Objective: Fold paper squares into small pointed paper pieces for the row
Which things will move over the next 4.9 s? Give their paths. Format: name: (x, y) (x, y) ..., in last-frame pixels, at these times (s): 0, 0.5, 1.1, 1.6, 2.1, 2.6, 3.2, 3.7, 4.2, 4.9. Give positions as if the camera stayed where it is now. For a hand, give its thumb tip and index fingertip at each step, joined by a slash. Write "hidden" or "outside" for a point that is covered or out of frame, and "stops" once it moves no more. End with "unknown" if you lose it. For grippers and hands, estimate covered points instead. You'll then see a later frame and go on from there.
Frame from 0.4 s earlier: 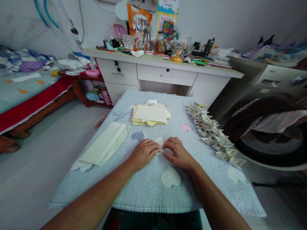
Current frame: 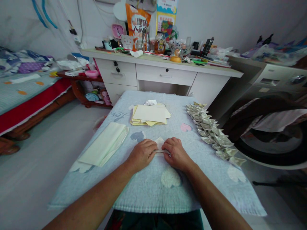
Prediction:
left hand: (156, 152)/(159, 151) (157, 153)/(159, 153) (156, 149)/(154, 151) (153, 147)/(151, 150) (152, 147)/(149, 148) (155, 153)/(162, 152) (150, 150)/(152, 150) (151, 148)/(150, 147) (151, 149)/(151, 144) (153, 149)/(152, 143)
right hand: (165, 153)/(163, 152) (167, 152)/(165, 152) (164, 149)/(164, 150) (168, 147)/(170, 149) (170, 146)/(173, 149) (176, 146)/(175, 143) (162, 148)/(163, 148) (156, 150)/(163, 147) (168, 149)/(169, 135) (164, 149)/(168, 144)

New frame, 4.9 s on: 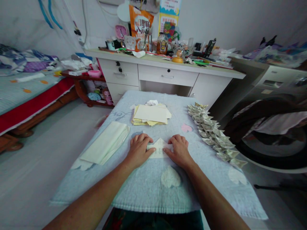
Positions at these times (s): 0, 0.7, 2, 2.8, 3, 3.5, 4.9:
cream folded paper piece: (160, 149) (162, 140) (165, 142) (160, 147) (159, 147) (160, 147) (159, 145)
left hand: (153, 149)/(153, 143) (157, 145)/(158, 143) (160, 152)/(160, 148) (150, 153)/(158, 149) (146, 154)/(153, 151) (151, 154)/(151, 158) (151, 147)/(148, 151)
right hand: (164, 149)/(168, 144) (166, 144)/(168, 136) (164, 147)/(162, 144) (171, 151)/(166, 148) (172, 153)/(167, 151) (172, 152)/(168, 152) (169, 144)/(173, 147)

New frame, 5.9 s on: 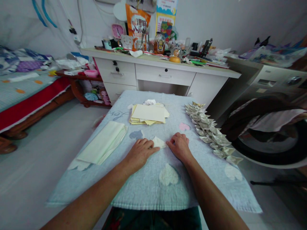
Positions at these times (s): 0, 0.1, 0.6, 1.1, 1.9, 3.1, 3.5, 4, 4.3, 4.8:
cream folded paper piece: (159, 142) (159, 143) (157, 142) (156, 143) (155, 143) (161, 143) (161, 143) (160, 136) stops
left hand: (153, 152)/(160, 150) (152, 152)/(160, 150) (151, 150)/(158, 150) (144, 153)/(150, 152) (143, 157)/(150, 151) (154, 153)/(153, 148) (158, 148)/(158, 146) (156, 140)/(157, 136) stops
right hand: (168, 142)/(171, 145) (169, 141)/(171, 144) (164, 149)/(159, 150) (156, 158)/(152, 150) (152, 162)/(149, 150) (172, 147)/(171, 141) (166, 139)/(163, 135) (161, 138)/(165, 143) (158, 139)/(160, 141) (159, 138)/(161, 139)

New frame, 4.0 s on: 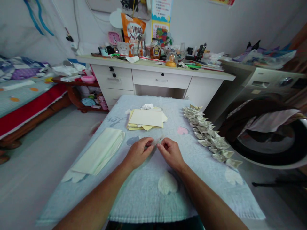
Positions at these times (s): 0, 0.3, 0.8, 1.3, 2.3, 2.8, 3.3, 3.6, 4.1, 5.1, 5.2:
cream folded paper piece: (157, 142) (157, 142) (157, 142) (157, 142) (156, 145) (157, 146) (158, 148) (156, 150) (160, 150) stops
left hand: (154, 146)/(155, 141) (155, 147)/(157, 143) (155, 147)/(156, 142) (152, 145)/(157, 143) (154, 147)/(157, 137) (156, 147)/(156, 137) (151, 146)/(154, 133) (152, 139)/(154, 140) (155, 143)/(155, 142) stops
right hand: (159, 144)/(163, 149) (156, 145)/(158, 147) (157, 144)/(159, 144) (157, 145)/(159, 142) (159, 148)/(158, 142) (160, 147)/(158, 142) (161, 146)/(157, 142) (159, 151)/(153, 144) (156, 148)/(159, 142) (157, 151)/(159, 143) (157, 150)/(159, 142)

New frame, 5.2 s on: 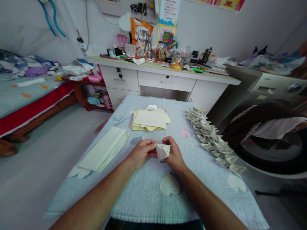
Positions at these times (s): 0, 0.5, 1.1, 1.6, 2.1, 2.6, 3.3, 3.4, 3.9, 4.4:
cream folded paper piece: (163, 152) (160, 150) (160, 150) (158, 152) (157, 150) (160, 143) (157, 142) stops
left hand: (159, 145)/(158, 146) (157, 143)/(156, 143) (157, 143)/(156, 145) (156, 142)/(155, 145) (152, 137)/(155, 141) (160, 146)/(159, 139) (154, 145)/(156, 146) (156, 146)/(157, 145) stops
right hand: (160, 151)/(163, 143) (162, 150)/(163, 144) (165, 146)/(164, 145) (160, 146)/(162, 149) (161, 145)/(163, 150) (163, 141)/(163, 141) (162, 149)/(159, 148) stops

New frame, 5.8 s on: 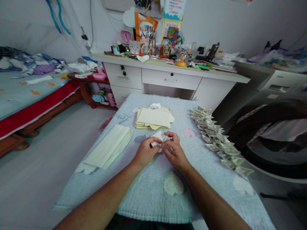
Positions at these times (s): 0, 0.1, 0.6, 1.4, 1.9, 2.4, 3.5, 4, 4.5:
cream folded paper piece: (160, 139) (159, 139) (159, 140) (159, 140) (160, 143) (158, 141) (163, 150) (160, 150) (158, 149)
right hand: (164, 149)/(160, 148) (165, 149)/(160, 148) (165, 149)/(161, 148) (163, 149)/(159, 149) (163, 149)/(162, 144) (163, 150)/(159, 145) (167, 145)/(168, 143) (164, 147)/(166, 145) (163, 148)/(162, 149)

